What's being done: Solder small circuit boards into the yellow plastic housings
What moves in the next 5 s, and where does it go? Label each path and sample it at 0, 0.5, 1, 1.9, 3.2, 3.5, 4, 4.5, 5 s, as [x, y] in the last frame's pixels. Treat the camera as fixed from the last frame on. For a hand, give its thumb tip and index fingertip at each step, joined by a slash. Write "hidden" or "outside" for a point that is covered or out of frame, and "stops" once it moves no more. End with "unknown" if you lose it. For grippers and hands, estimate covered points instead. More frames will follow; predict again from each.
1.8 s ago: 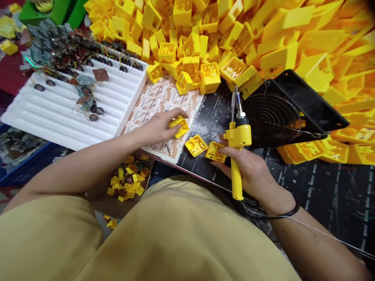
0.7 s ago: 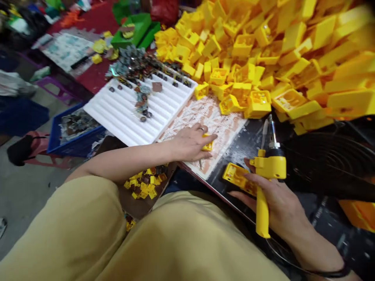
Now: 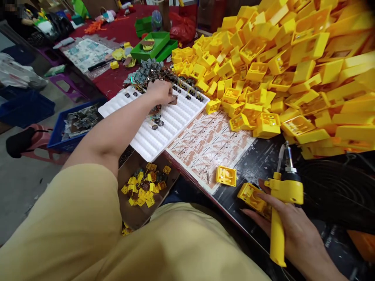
yellow soldering gun: [285, 192] [253, 159] [312, 198] hidden hidden [313, 248] [315, 242] [284, 238] [301, 237]
yellow plastic housing: [226, 176] [230, 176] [237, 188] stops
yellow plastic housing: [248, 194] [254, 197] [259, 199] stops
yellow plastic housing: [262, 204] [271, 208] [283, 214] [287, 215] stops
small wired circuit board: [173, 99] [227, 93] [206, 173] [218, 185] hidden hidden hidden hidden hidden
left hand: [177, 95]/[171, 93] [229, 93]/[232, 90] [198, 162]/[204, 162] [223, 177]/[223, 178] [225, 182]/[222, 183] [225, 182]/[222, 183] [226, 185]/[227, 177] [226, 183]/[223, 184] [230, 176]/[227, 176]
right hand: [251, 208]/[258, 193] [229, 181]/[233, 170] [266, 207]/[271, 200] unknown

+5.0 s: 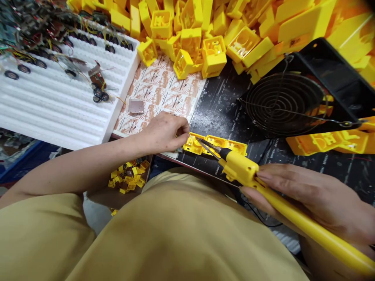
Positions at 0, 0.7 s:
right hand: [249, 187]/[253, 178] [255, 181]/[258, 183]

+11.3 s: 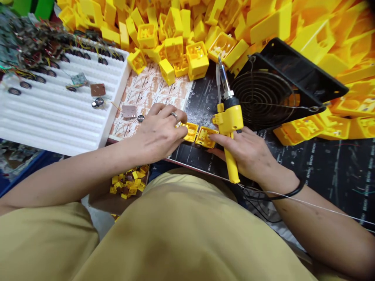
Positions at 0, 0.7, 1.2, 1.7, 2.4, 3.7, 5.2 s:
yellow soldering gun: [229, 121] [238, 143] [247, 162] [259, 162] [244, 161] [259, 168] hidden
small wired circuit board: [162, 120] [154, 118] stops
left hand: [184, 134]/[178, 136] [193, 132]/[190, 134] [196, 132]/[192, 133] [197, 131]/[192, 133] [198, 131]/[192, 132] [196, 136]/[191, 141] [195, 137]/[188, 140]

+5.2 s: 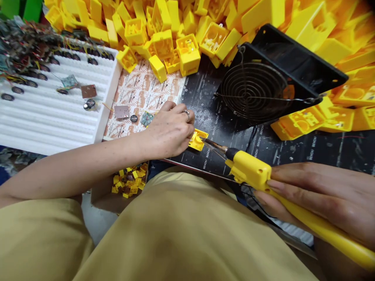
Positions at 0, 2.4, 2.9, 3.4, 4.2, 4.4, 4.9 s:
yellow soldering gun: hidden hidden [367, 97] [226, 128] [231, 123] [235, 125] [244, 132]
yellow plastic housing: hidden hidden hidden [198, 121] [179, 136] [174, 139] [174, 139]
yellow plastic housing: hidden hidden hidden [213, 141] [206, 136] stops
left hand: [189, 136]/[182, 138] [138, 106]/[138, 70] [172, 92]/[172, 87] [194, 143]/[193, 124] [169, 138]/[177, 139] [165, 144]/[175, 147] [176, 149]/[168, 134]

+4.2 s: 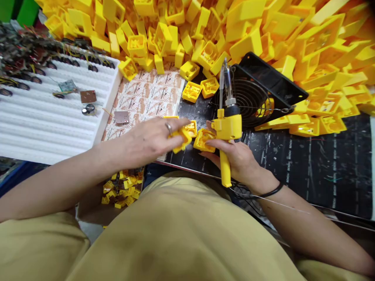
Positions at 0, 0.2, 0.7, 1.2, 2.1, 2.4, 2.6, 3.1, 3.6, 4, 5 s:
yellow soldering gun: [227, 128] [230, 130] [237, 136] [213, 121] [218, 127] [251, 132] [236, 135] [234, 132] [234, 132] [257, 137] [305, 133]
yellow plastic housing: [172, 120] [170, 124] [170, 124] [170, 124] [167, 125] [166, 125] [165, 125] [169, 119] [175, 130] [176, 130] hidden
yellow plastic housing: [190, 128] [187, 127] [187, 127] [187, 127] [194, 118] [195, 124] [195, 130] [195, 130] [195, 130] [195, 130] hidden
yellow plastic housing: [182, 140] [175, 143] [174, 143] [171, 139] [171, 148] stops
yellow plastic housing: [204, 140] [204, 142] [204, 142] [199, 140] [197, 149] stops
yellow plastic housing: hidden hidden [220, 155] hidden hidden [222, 147] [220, 147] [216, 150] [217, 150] [217, 155] [217, 155]
yellow plastic housing: [192, 91] [192, 91] [192, 91] [192, 91] [192, 91] [192, 91] [192, 91] [192, 91] [192, 91] [195, 91] [215, 137]
left hand: [171, 142]/[178, 143] [166, 148]/[175, 151] [176, 153]/[168, 139] [169, 151]/[183, 148] [197, 118]/[189, 111] [191, 122]/[188, 121] [177, 111]/[179, 110] [170, 124]/[182, 110] [173, 129]/[177, 121] [198, 93]/[193, 82] [213, 132]/[208, 125]

